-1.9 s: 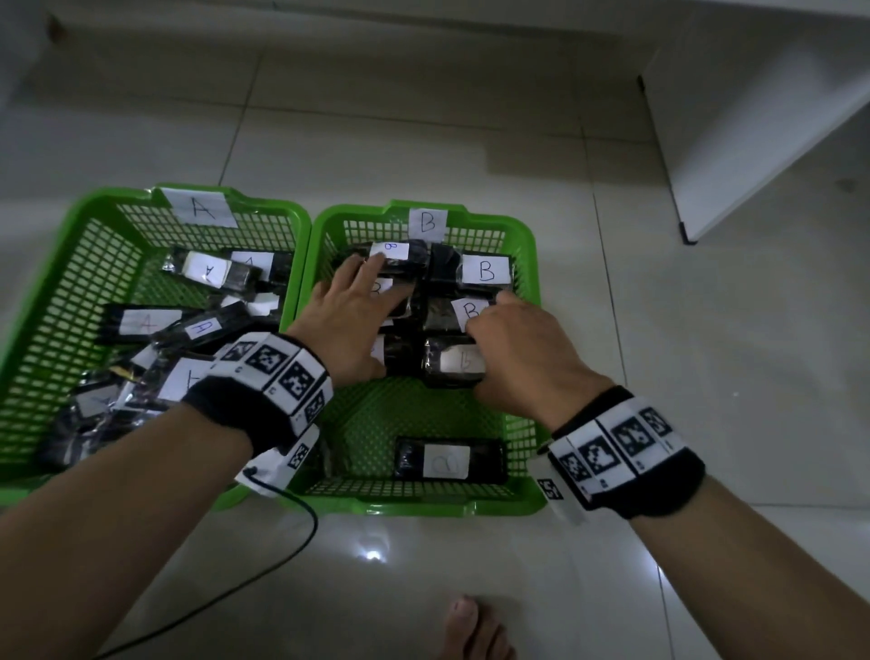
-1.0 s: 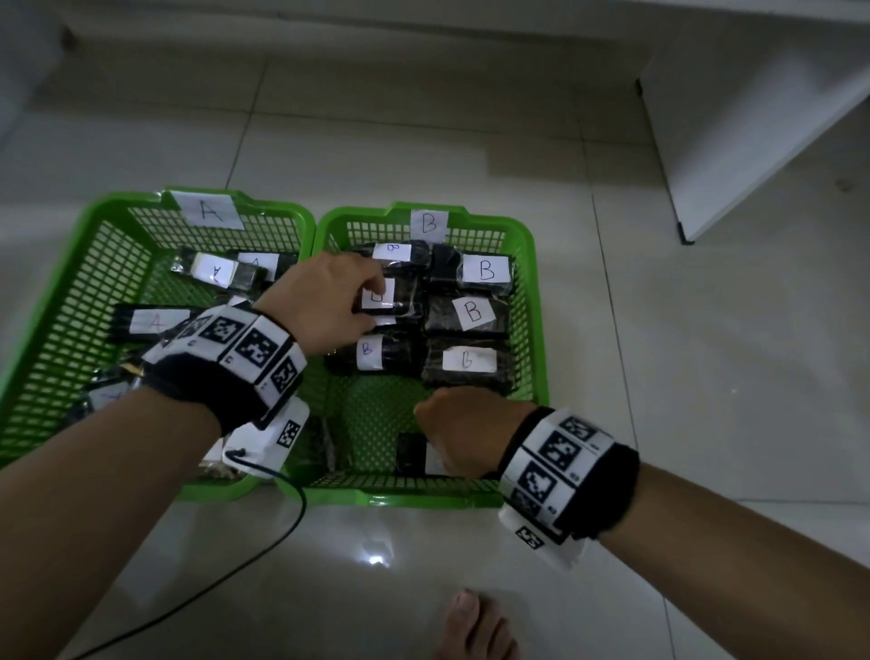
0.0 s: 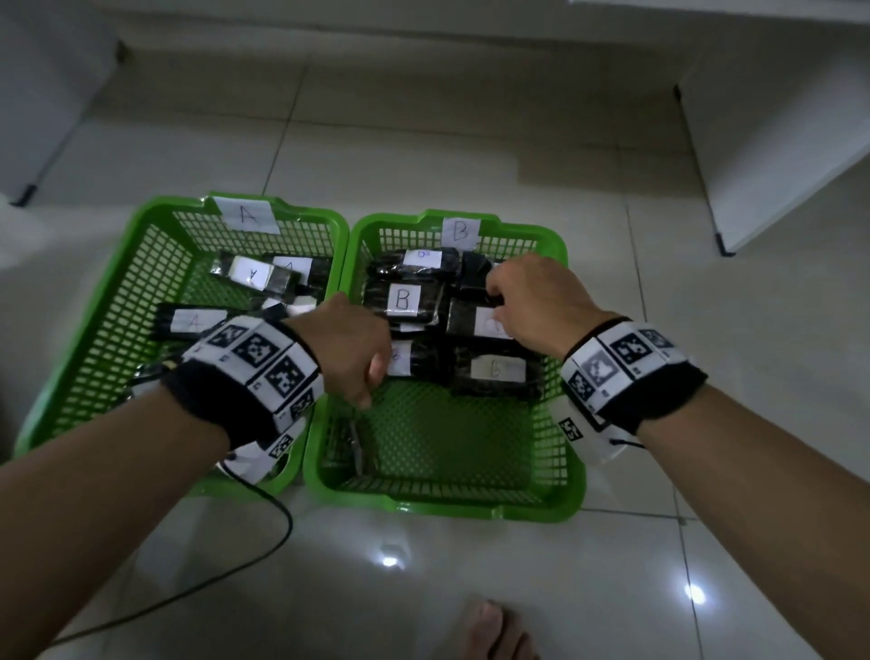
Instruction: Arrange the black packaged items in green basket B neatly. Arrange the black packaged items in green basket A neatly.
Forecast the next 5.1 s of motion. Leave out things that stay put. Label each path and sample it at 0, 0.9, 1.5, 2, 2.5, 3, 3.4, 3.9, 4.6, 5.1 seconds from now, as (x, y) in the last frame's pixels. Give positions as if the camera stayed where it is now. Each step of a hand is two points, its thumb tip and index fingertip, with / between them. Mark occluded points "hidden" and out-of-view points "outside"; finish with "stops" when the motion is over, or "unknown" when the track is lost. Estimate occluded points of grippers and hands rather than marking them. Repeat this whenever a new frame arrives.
small package with red B label: (357, 444) (436, 290) (455, 310) (471, 275) (500, 280) (477, 295) (384, 248) stops
left hand: (373, 406)/(377, 386) (419, 272)/(402, 316) (446, 305)/(442, 307) (454, 264)/(445, 275) (387, 358)/(404, 277) (401, 342)/(402, 269) (313, 276)/(315, 259) (250, 244)/(251, 250) (222, 280)/(228, 264) (231, 304)/(226, 288)
right hand: (502, 311)/(503, 304) (438, 341)/(439, 251) (449, 345)/(452, 276) (453, 308)/(470, 257) (496, 315)/(505, 269) (486, 326)/(474, 285) (413, 270)/(389, 250) (373, 258)/(369, 232) (262, 316)/(279, 303) (227, 215)/(261, 194)

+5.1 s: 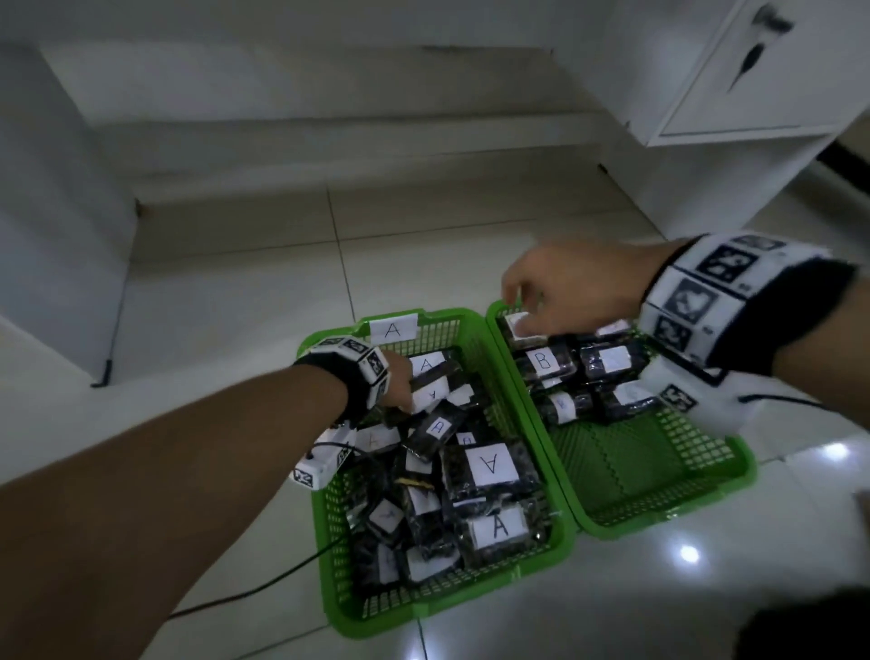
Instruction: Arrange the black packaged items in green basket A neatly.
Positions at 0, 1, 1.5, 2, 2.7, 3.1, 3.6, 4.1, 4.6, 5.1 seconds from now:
slim package with yellow-edged A label: (431, 393) (372, 376) (392, 385) (390, 395) (369, 400) (385, 394) (403, 387) (467, 345) (492, 342) (485, 344)
flat black package with red A label: (377, 438) (377, 438) (377, 438) (377, 438) (377, 438) (377, 438) (380, 439) (379, 322) (377, 349) (372, 374)
left hand: (417, 412)/(396, 400) (365, 406)/(360, 372) (387, 398)/(375, 359) (339, 333)/(352, 334) (327, 374)/(351, 365) (326, 376)/(349, 361) (378, 431)/(371, 407) (358, 328)/(369, 315) (384, 367)/(376, 332) (370, 393)/(365, 354)
right hand: (505, 332)/(503, 311) (407, 415)/(422, 391) (388, 421)/(398, 424) (427, 403)/(416, 393) (388, 415)/(371, 400) (376, 429)/(368, 421) (420, 408)/(420, 378) (479, 375)/(481, 358) (514, 359)/(497, 372) (505, 357)/(490, 374)

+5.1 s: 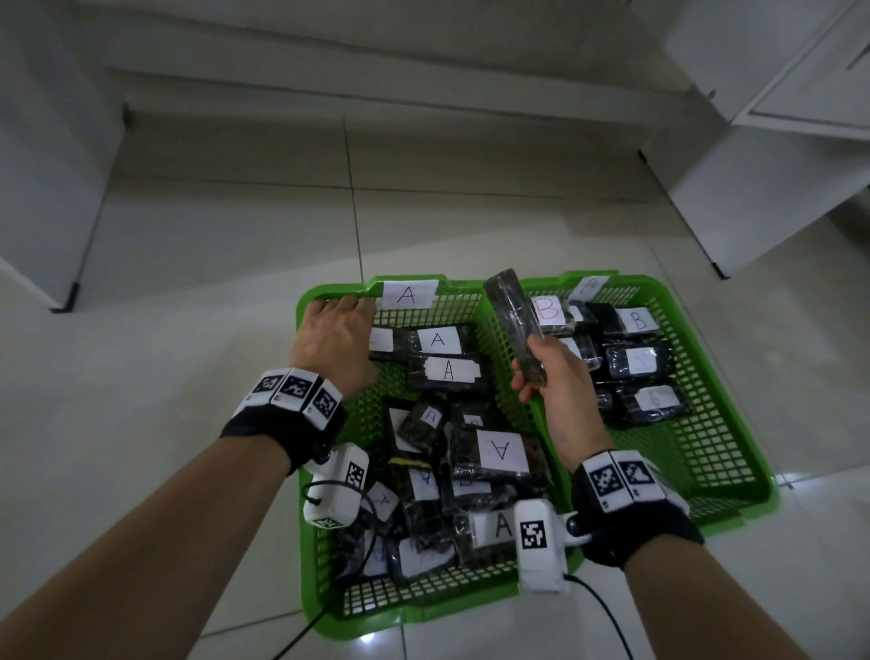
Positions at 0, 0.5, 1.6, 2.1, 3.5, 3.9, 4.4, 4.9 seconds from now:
slim package with yellow-edged A label: (515, 324) (430, 348) (367, 287) (374, 292) (385, 355) (385, 375) (388, 383) (376, 390)
long black package with notched A label: (450, 370) hidden (442, 378) hidden (460, 371) (486, 341) (486, 333) (465, 361)
left hand: (374, 361)/(374, 317) (369, 349)/(369, 340) (373, 318)/(359, 283) (374, 324)/(361, 287) (390, 378)/(376, 345) (380, 385)/(378, 366) (386, 390)/(377, 366) (397, 337)/(401, 333)
right hand: (535, 341)/(514, 358) (430, 379)/(445, 350) (455, 386)/(449, 337) (423, 372)/(405, 353) (463, 401)/(468, 366) (480, 365)/(490, 342) (476, 354)/(491, 339) (447, 388)/(459, 356)

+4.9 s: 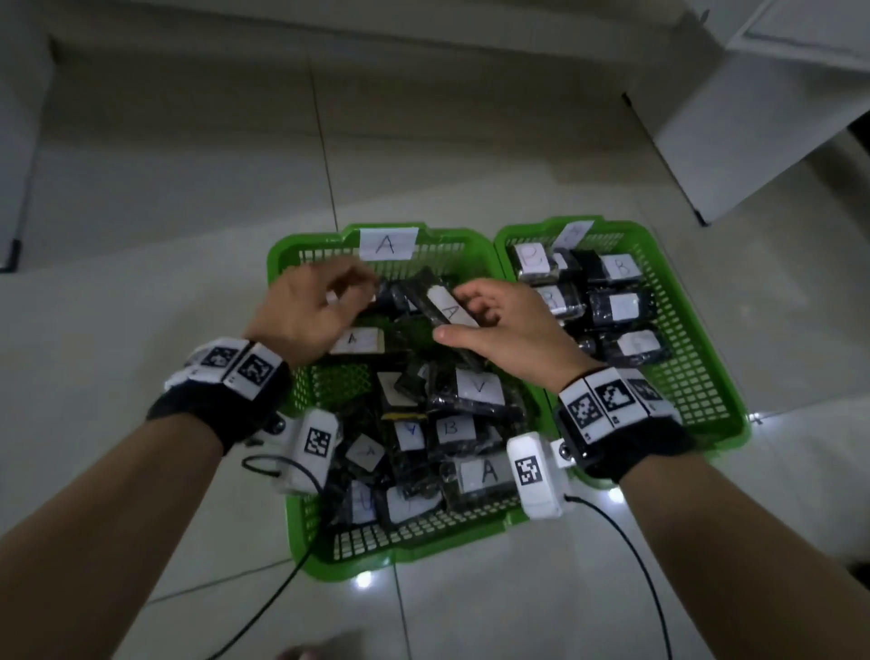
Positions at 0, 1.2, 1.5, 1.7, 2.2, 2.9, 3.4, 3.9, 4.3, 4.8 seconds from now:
long black package with notched A label: (449, 310) (377, 310) (354, 283) (331, 270) (370, 398) (366, 390) stops
black package with red A and IN PROGRESS labels: hidden (454, 357) (459, 333) (469, 299) (448, 301) (421, 303) (406, 326) (399, 324) (481, 264) (499, 261)
left hand: (377, 285)/(381, 282) (322, 297)/(329, 280) (292, 290)/(297, 269) (267, 286)/(269, 264) (369, 340)/(379, 341) (387, 298)/(384, 289) (398, 283)/(405, 283) (359, 356)/(364, 326) (357, 341)/(369, 317) (375, 333)/(400, 301)
right hand: (430, 336)/(443, 305) (489, 340)/(485, 355) (501, 329)/(498, 353) (509, 317)/(495, 334) (493, 334)/(491, 306) (437, 323)/(455, 241) (426, 342)/(420, 309) (400, 334)/(417, 339) (475, 274)/(473, 266) (494, 274)/(489, 263)

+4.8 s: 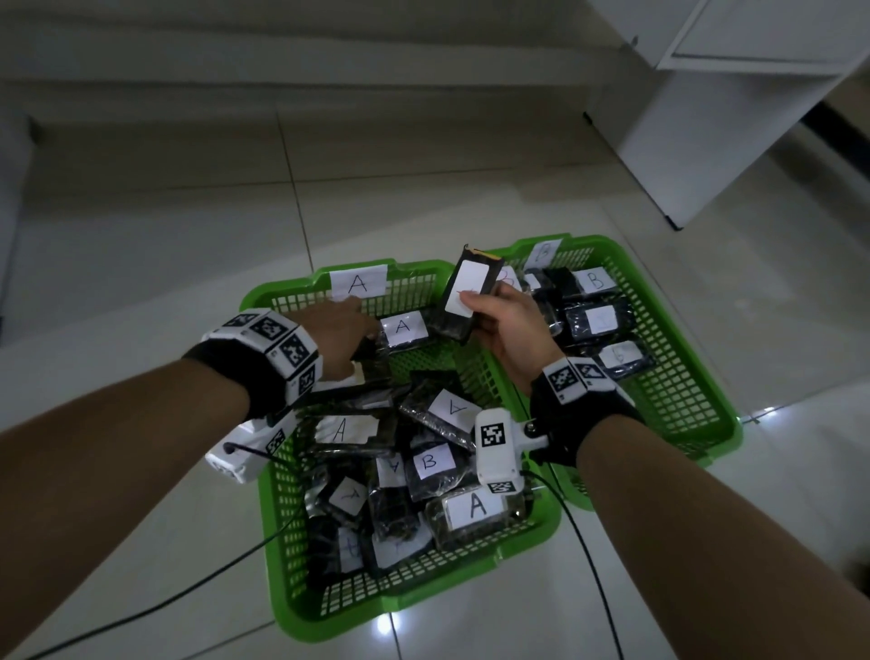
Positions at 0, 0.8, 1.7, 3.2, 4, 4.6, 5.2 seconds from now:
black package with red A and IN PROGRESS labels: (466, 290) (469, 289) (396, 316) (317, 338) (327, 338) stops
wide black package with large A label: (450, 411) (450, 411) (450, 411) hidden (443, 407) (450, 335) (476, 314)
left hand: (354, 371)/(378, 337) (296, 405)/(312, 367) (380, 293)/(377, 285) (259, 323)/(275, 269) (377, 428)/(392, 397) (420, 314)/(432, 290) (418, 310)/(426, 322)
right hand: (464, 302)/(459, 292) (465, 299)/(461, 291) (406, 323)/(406, 301) (336, 338)/(326, 331) (426, 446)/(433, 371) (451, 347)/(461, 305) (477, 351)/(480, 297)

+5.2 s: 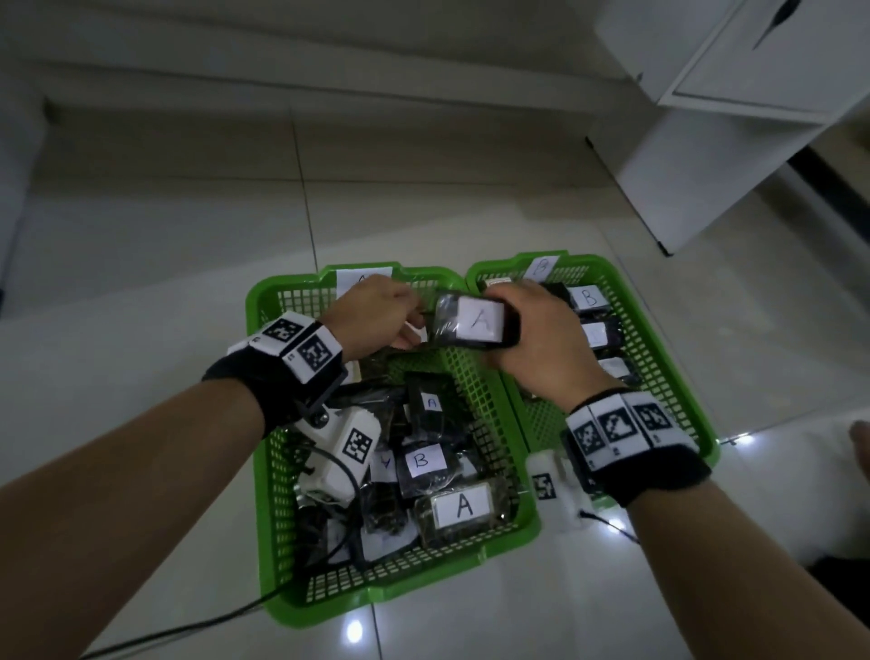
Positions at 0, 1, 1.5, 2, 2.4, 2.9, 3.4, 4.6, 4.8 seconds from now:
wide black package with large A label: (476, 320) (501, 308) (429, 357) (415, 374) (415, 376) (416, 376) (425, 375) (439, 390) (439, 390)
left hand: (421, 312)/(427, 325) (468, 456)/(470, 426) (445, 481)/(462, 438) (461, 466)/(462, 427) (462, 469)/(468, 430) (423, 426)/(403, 423) (403, 403)/(383, 390) (398, 448)/(390, 450) (394, 444)/(389, 444)
right hand: (474, 356)/(480, 305) (488, 331)/(480, 331) (439, 392)/(441, 341) (442, 380)/(429, 351) (427, 407)/(430, 357) (432, 396)/(430, 355) (435, 395)/(438, 371) (444, 539)/(411, 425) (442, 476)/(426, 430)

